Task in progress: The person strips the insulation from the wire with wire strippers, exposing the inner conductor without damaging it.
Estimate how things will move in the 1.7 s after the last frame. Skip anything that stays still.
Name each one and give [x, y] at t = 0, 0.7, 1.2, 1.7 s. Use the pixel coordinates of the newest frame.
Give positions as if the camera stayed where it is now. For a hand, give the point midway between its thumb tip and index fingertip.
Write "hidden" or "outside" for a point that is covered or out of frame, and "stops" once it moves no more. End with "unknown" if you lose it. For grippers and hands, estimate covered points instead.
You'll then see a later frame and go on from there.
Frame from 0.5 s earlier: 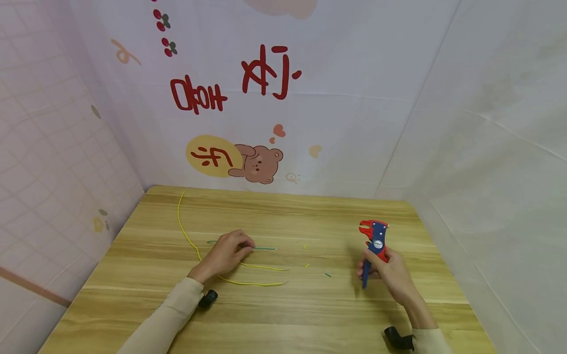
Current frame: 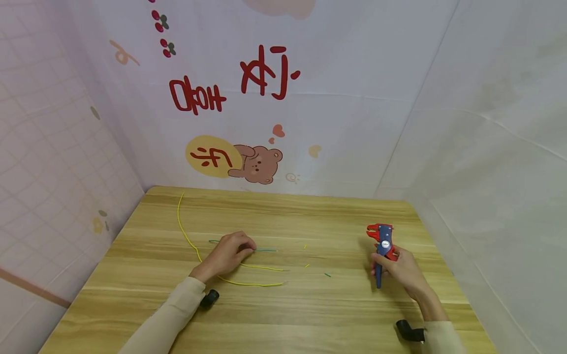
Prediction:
right hand: [376, 255] [385, 260] [388, 264] [391, 260]

